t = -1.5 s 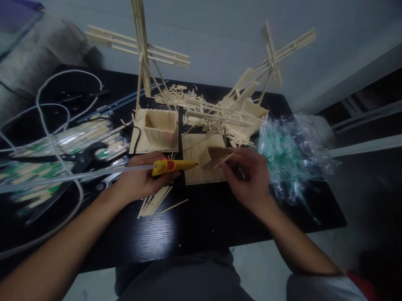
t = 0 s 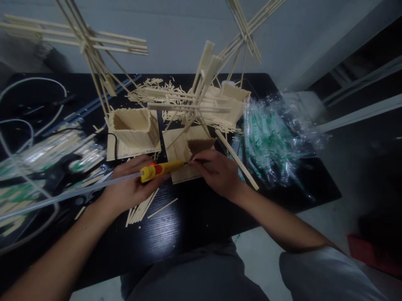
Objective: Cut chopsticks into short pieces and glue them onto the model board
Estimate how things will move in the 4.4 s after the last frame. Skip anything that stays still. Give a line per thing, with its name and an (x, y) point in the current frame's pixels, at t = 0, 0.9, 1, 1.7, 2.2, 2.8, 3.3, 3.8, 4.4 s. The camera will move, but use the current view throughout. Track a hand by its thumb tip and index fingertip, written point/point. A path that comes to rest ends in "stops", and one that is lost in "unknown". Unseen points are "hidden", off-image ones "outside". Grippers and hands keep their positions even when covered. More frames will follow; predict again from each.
yellow hot glue gun: (160, 170) (153, 167) (153, 167) (156, 166) (155, 166) (158, 167) (158, 165) (161, 173) (147, 163)
left hand: (165, 172)/(156, 177) (159, 172)/(148, 178) (160, 172)/(148, 178) (162, 171)/(153, 177) (162, 171)/(156, 175) (165, 171)/(156, 178) (163, 171)/(158, 175) (167, 176)/(157, 181) (156, 167)/(147, 174)
right hand: (192, 162)/(192, 160) (201, 161)/(189, 158) (201, 161)/(188, 159) (201, 161)/(190, 161) (201, 161)/(191, 161) (202, 161)/(192, 161) (201, 161)/(190, 159) (201, 161)/(190, 158) (175, 195)/(171, 196)

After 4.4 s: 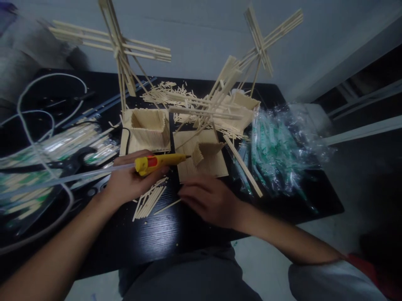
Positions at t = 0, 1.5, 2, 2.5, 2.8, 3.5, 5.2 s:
yellow hot glue gun: (158, 161) (166, 171) (167, 170) (168, 171) (164, 169) (166, 166) (170, 165)
short chopstick piece: (170, 206) (209, 162) (204, 163) stops
left hand: (167, 166)/(156, 172) (171, 174)/(159, 181) (174, 174)/(162, 178) (173, 172)/(161, 179) (171, 172)/(160, 176) (172, 170)/(161, 175) (174, 170)/(166, 176)
right hand: (183, 194)/(179, 194) (209, 163)/(214, 159) (205, 163)/(208, 161) (206, 165)/(200, 163) (209, 164)/(200, 163) stops

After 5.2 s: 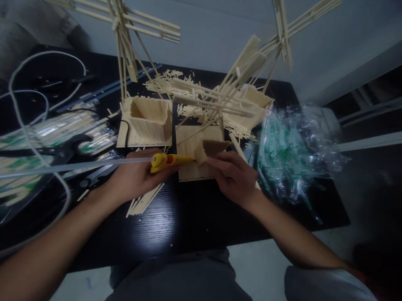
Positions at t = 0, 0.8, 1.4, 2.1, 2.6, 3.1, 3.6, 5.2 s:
yellow hot glue gun: (170, 161) (171, 163) (170, 168) (165, 152) (166, 152) (165, 154) (162, 159) (165, 171)
short chopstick piece: hidden hidden hidden hidden hidden hidden (217, 160) (214, 173)
short chopstick piece: hidden hidden hidden hidden (151, 205) (173, 210) (179, 209) (179, 209)
left hand: (174, 167)/(165, 172) (176, 168)/(165, 173) (176, 172)/(163, 176) (171, 156)/(165, 156) (170, 158)/(163, 160) (169, 159)/(162, 161) (168, 161)/(155, 167) (170, 174)/(160, 178)
right hand: (212, 163)/(204, 162) (213, 163)/(204, 162) (212, 164)/(204, 160) (201, 186)/(191, 186) (151, 217)/(154, 218) (174, 204)/(173, 209) (215, 161)/(216, 160) (214, 163)/(219, 163)

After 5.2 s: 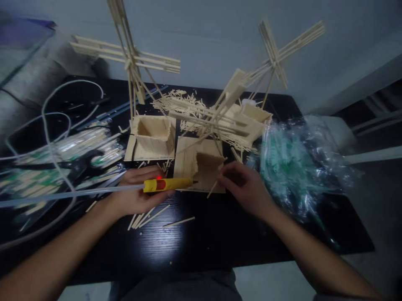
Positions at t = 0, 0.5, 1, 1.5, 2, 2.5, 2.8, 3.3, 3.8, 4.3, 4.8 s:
yellow hot glue gun: (166, 184) (173, 179) (179, 182) (179, 184) (179, 184) (181, 182) (182, 181) (184, 180) stops
short chopstick piece: (214, 186) (213, 189) (212, 191) (214, 182) (217, 175) (216, 176) (217, 174) (215, 174) (216, 175) (215, 176) (219, 174)
left hand: (171, 187)/(161, 190) (178, 188)/(164, 186) (181, 195)/(179, 185) (183, 198)/(182, 188) (179, 198)/(180, 189) (180, 197)/(180, 189) (181, 196)/(179, 189) (182, 195)/(180, 187) (183, 195)/(182, 185) stops
right hand: (214, 177)/(219, 177) (213, 179)/(219, 176) (215, 182)/(217, 180) (223, 175)/(220, 172) (217, 168)/(220, 169) (213, 167)/(223, 168) (215, 167)/(224, 167) (215, 174)/(230, 165) (214, 175)/(231, 166) (211, 177)/(230, 166) (215, 173)/(227, 172)

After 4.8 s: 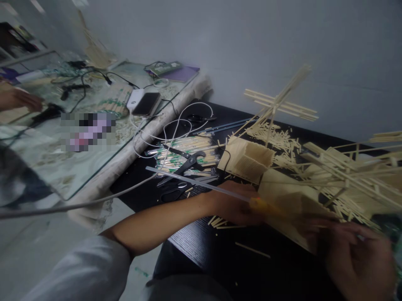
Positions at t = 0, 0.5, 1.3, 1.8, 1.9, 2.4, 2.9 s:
yellow hot glue gun: (266, 207) (265, 206) (256, 202) (252, 199) (251, 199) (249, 204) (251, 206)
short chopstick piece: (320, 227) hidden hidden (297, 215) (295, 215) (301, 217) (300, 217)
left hand: (262, 223)/(261, 211) (263, 222)/(261, 210) (257, 210)/(243, 205) (254, 203)/(240, 201) (252, 203)/(240, 201) (249, 207)/(241, 205) (252, 209)/(241, 206)
right hand: (325, 225)/(326, 229) (312, 224)/(322, 226) (312, 221)/(326, 218) (303, 218)/(310, 216) (300, 217)/(306, 216) (300, 217)/(309, 217) (302, 218)/(305, 219)

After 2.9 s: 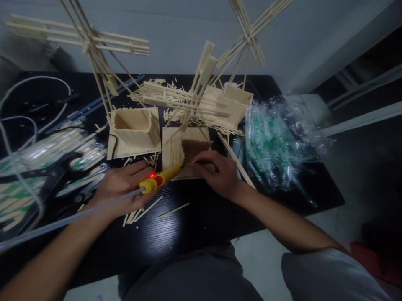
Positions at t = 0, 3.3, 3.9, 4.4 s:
yellow hot glue gun: (160, 179) hidden (157, 177) (146, 170)

